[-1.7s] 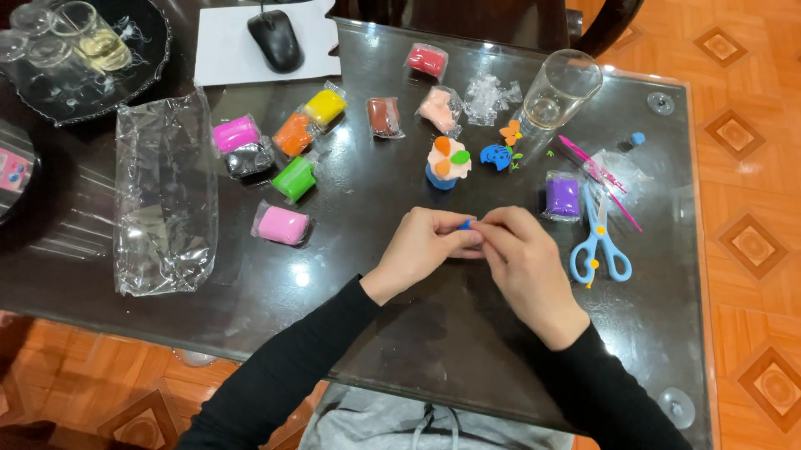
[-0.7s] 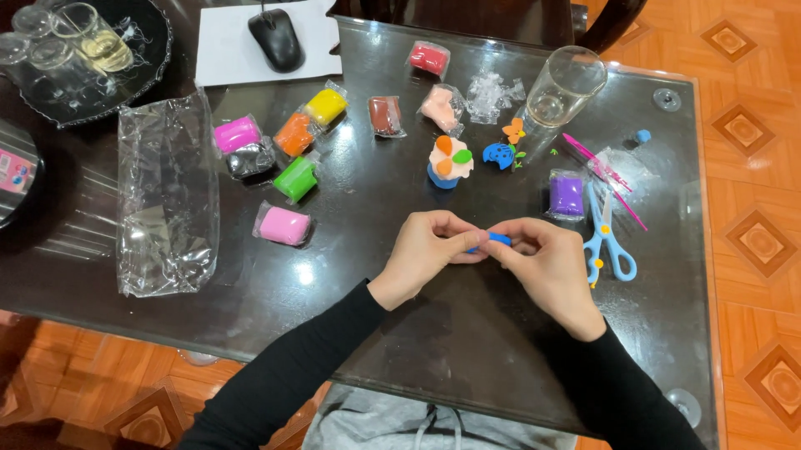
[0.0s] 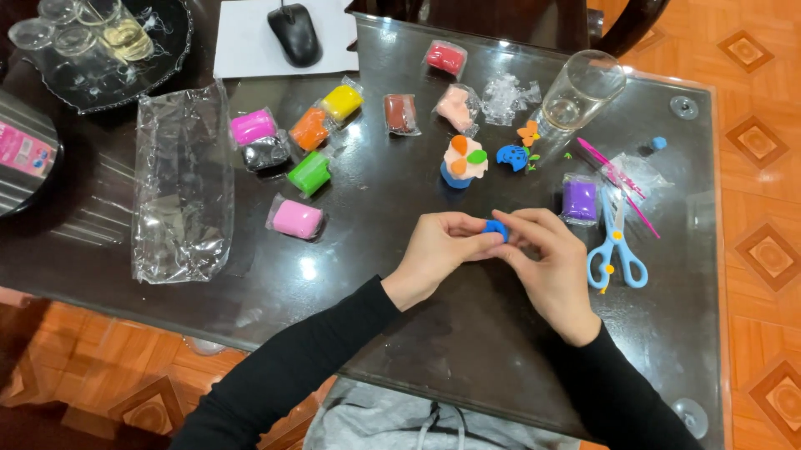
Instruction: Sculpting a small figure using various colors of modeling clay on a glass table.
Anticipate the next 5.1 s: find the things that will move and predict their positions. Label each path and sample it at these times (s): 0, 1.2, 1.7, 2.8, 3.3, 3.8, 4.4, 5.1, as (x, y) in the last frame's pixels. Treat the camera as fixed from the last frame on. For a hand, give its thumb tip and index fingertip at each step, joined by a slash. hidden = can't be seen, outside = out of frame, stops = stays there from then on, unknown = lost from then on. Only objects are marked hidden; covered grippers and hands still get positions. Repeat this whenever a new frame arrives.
blue clay lump: (496, 230) hidden hidden hidden hidden (596, 241) (602, 233) (525, 235)
small clear plastic wrapper: (638, 176) (638, 176) (638, 176) (637, 177) (517, 261) (514, 252) (524, 251) (520, 225)
left hand: (502, 237)/(492, 225) (505, 237)/(521, 244) (511, 242)/(527, 258) (513, 247)/(531, 260) (510, 238)/(512, 238) (506, 233)/(506, 214) (511, 230)/(512, 223) (499, 219)/(499, 200)
right hand: (489, 244)/(498, 213) (502, 247)/(500, 206) (726, 197)/(680, 251) (658, 179)/(652, 175) (533, 233)/(528, 228) (554, 217)/(550, 225) (614, 207)/(585, 189) (537, 240)/(544, 208)

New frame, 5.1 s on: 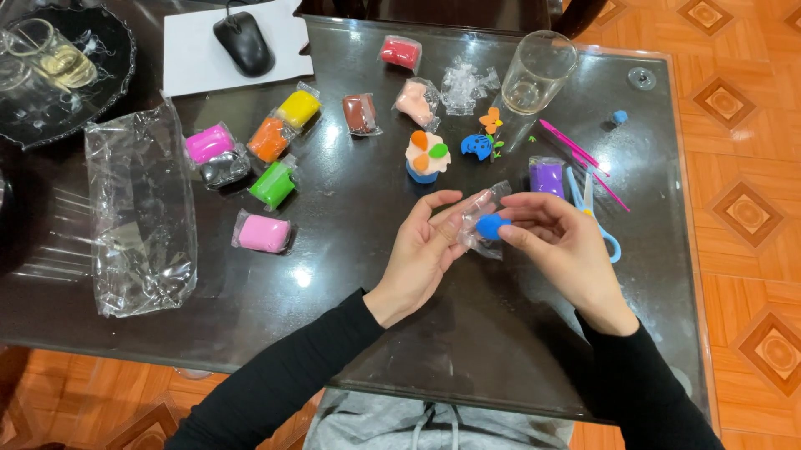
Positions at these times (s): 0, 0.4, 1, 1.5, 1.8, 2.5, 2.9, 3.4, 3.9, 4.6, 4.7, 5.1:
blue clay lump: (491, 226) (484, 227) (480, 240) (450, 236) (350, 188) (346, 174) stops
small clear plastic wrapper: (483, 217) (495, 226) (479, 263) (455, 256) (359, 201) (351, 185) stops
red clay packet: (400, 53) (400, 53) (400, 53) (400, 53) (400, 53) (400, 53) (400, 53) (395, 70) (387, 60) (383, 49) (389, 39) (478, 226)
left hand: (459, 214)/(459, 195) (480, 233)/(489, 197) (481, 233)/(483, 212) (464, 245)/(470, 230) (356, 188)/(356, 178) (358, 84)/(362, 105) (378, 60)/(385, 48) (393, 79)/(381, 68) (382, 73)/(375, 57) (376, 78)/(378, 42) (387, 56)/(379, 31) (490, 248)/(479, 216)
right hand: (499, 231)/(504, 198) (494, 233)/(497, 215) (475, 257)/(476, 217) (473, 247)/(466, 237) (486, 230)/(477, 221) (474, 253)/(511, 274) (475, 252)/(499, 272) (473, 252)/(499, 273) (472, 256)/(502, 276) (471, 255)/(498, 275) (470, 256)/(488, 273) (513, 220)/(495, 210)

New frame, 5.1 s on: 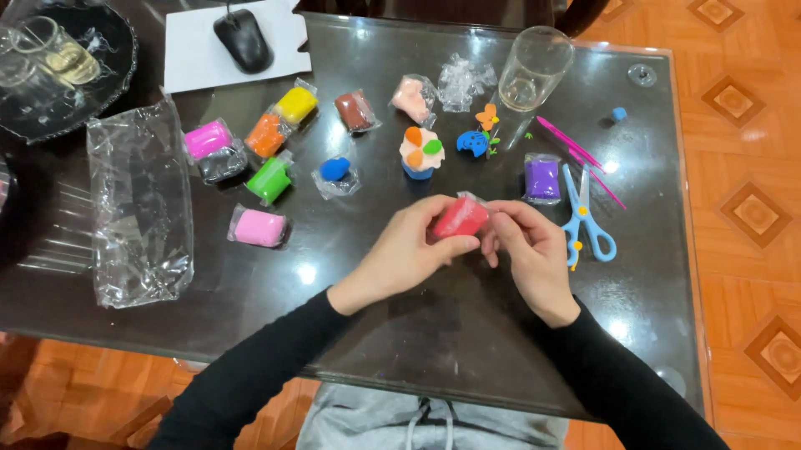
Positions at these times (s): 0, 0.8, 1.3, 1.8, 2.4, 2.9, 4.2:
red clay packet: (461, 219) hidden hidden (363, 68) stops
peach clay packet: (413, 98) (414, 104) (422, 117) (431, 51) (493, 223) (493, 229) (496, 236)
left hand: (476, 242)/(467, 210) (400, 94)/(406, 85) (422, 108)/(404, 83) (443, 42)/(437, 9) (497, 248)/(483, 170) (487, 235)/(489, 208) (481, 241)/(481, 242)
right hand: (501, 215)/(484, 205) (514, 204)/(491, 221) (528, 196)/(501, 206) (536, 193)/(515, 195) (521, 204)/(514, 208) (504, 208)/(503, 194) (531, 197)/(530, 206)

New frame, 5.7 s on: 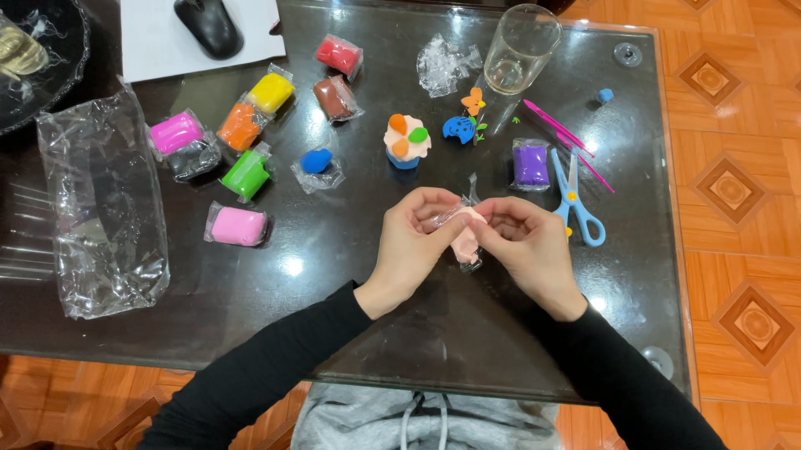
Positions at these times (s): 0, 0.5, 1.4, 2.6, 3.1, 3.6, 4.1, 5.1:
peach clay packet: (464, 236) (467, 235) (450, 253) stops
left hand: (469, 216)/(457, 195) (468, 212)/(457, 198) (485, 217)/(485, 201) (483, 101)/(567, 100) (541, 137)/(558, 48) (507, 86)/(577, 42) (473, 89)/(529, 60) (506, 89)/(566, 66)
right hand: (464, 227)/(471, 213) (484, 222)/(487, 219) (488, 205)/(485, 200) (507, 206)/(508, 154) (507, 198)/(525, 124) (532, 150)/(547, 84) (477, 210)/(496, 128) (519, 176)/(539, 53)

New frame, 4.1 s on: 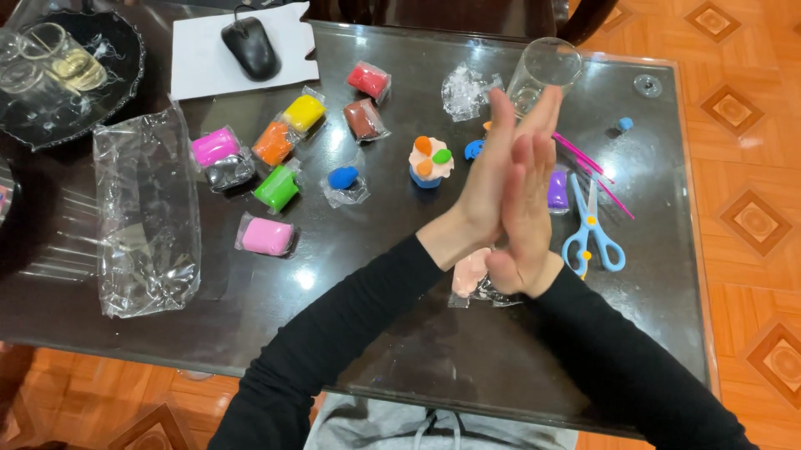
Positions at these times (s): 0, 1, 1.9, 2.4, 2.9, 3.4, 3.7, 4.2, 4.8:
small peach clay ball: hidden hidden (508, 183) (473, 212) (464, 220) (440, 192) stops
left hand: (503, 117)/(555, 91) (535, 118)/(591, 98) (483, 110)/(562, 123) (470, 214)/(471, 205) (459, 218)/(461, 211) (408, 190)/(396, 173) (415, 189)/(404, 170) stops
right hand: (502, 230)/(525, 154) (547, 199)/(569, 87) (504, 188)/(499, 172) (464, 223)/(468, 201) (462, 225)/(464, 213) (443, 198)/(447, 191) (438, 197)/(442, 189) (437, 202)/(445, 186) (456, 199)/(453, 189)

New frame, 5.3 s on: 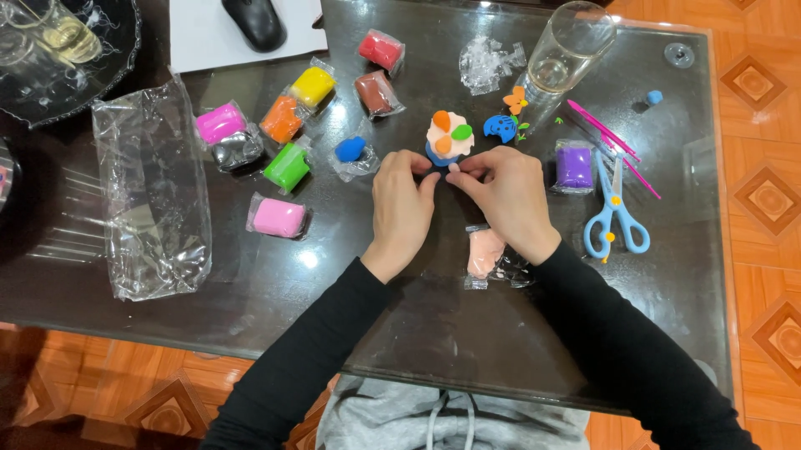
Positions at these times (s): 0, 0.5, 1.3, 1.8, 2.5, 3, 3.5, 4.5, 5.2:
small peach clay ball: (453, 167) (454, 170) (489, 196) (483, 200) (492, 201) hidden hidden hidden hidden
left hand: (434, 174)/(426, 169) (440, 165)/(422, 155) (482, 195)/(488, 195) (482, 203)/(484, 202) (483, 201)/(492, 200) (506, 222)/(517, 224) (485, 174)/(526, 193) (542, 183)/(609, 140) (500, 143)/(582, 150)
right hand: (455, 175)/(462, 166) (460, 179)/(463, 173) (485, 199)/(488, 191) (490, 202)/(491, 204) (499, 205)/(500, 182) (486, 236)/(495, 209) (509, 209)/(510, 200) (530, 302)/(548, 209) (488, 310)/(501, 207)

